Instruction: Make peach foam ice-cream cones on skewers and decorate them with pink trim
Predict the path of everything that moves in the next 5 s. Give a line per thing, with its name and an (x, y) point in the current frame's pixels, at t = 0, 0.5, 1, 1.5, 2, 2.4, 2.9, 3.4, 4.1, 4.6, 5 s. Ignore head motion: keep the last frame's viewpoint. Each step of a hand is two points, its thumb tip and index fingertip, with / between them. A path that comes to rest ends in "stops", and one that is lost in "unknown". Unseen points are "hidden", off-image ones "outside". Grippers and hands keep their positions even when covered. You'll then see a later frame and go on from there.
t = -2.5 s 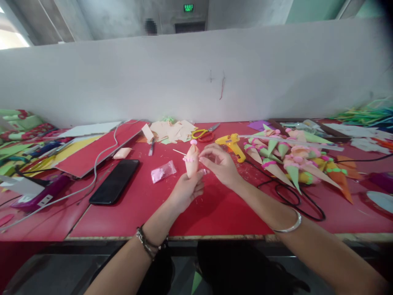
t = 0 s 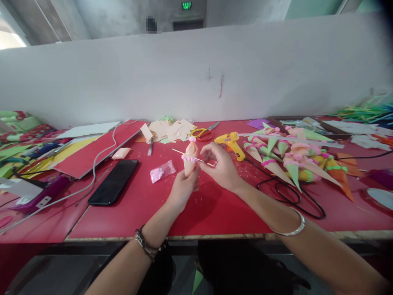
peach foam ice-cream cone with pink trim: (190, 157) (192, 158) (178, 158) (179, 156) (190, 159) (194, 161) (180, 157) (189, 158) (194, 160) (196, 161) (201, 168)
left hand: (202, 168)/(195, 177) (204, 173)/(199, 179) (197, 164)/(190, 173) (196, 164)/(199, 171) (204, 169)/(207, 175) (210, 173)/(202, 182) (196, 163)/(198, 169) (201, 166)/(199, 174) (207, 171)/(201, 181) (210, 175)/(206, 182) (170, 173)/(167, 160)
right hand: (200, 162)/(202, 157) (199, 166)/(201, 159) (198, 165)/(191, 165) (208, 150)/(205, 150) (202, 158)/(202, 158) (196, 164)/(203, 159) (197, 168)/(194, 164) (202, 156)/(199, 157) (200, 158)/(202, 151) (200, 156)/(198, 149) (198, 159)/(199, 158)

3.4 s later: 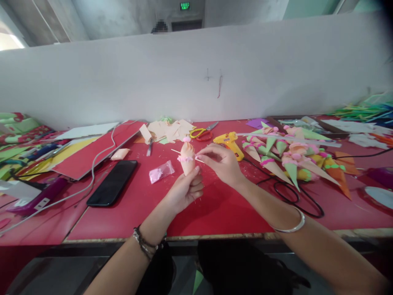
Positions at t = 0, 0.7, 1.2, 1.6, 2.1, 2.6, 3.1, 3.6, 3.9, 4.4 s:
peach foam ice-cream cone with pink trim: (187, 158) (192, 160) (194, 161) (200, 168) (202, 164) stops
small plastic bag of pink clay: (161, 171) (161, 171) (161, 171) (161, 171) (169, 171) (173, 171) (176, 170) (176, 173) (177, 174) (179, 175)
left hand: (200, 166)/(198, 175) (206, 171)/(200, 181) (208, 175)/(204, 182) (169, 173)/(166, 160) (173, 176)/(172, 164) (179, 177)/(178, 162) (175, 168)/(180, 168) (173, 165)/(181, 171) (172, 163)/(181, 160) (173, 165)/(173, 170)
right hand: (200, 157)/(198, 158) (198, 158)/(200, 152) (198, 157)/(197, 149) (197, 159)/(198, 158) (196, 161)/(193, 161) (190, 170)/(185, 167) (190, 170)/(186, 165) (184, 189)/(175, 178) (184, 182)/(176, 179) (188, 183)/(174, 177)

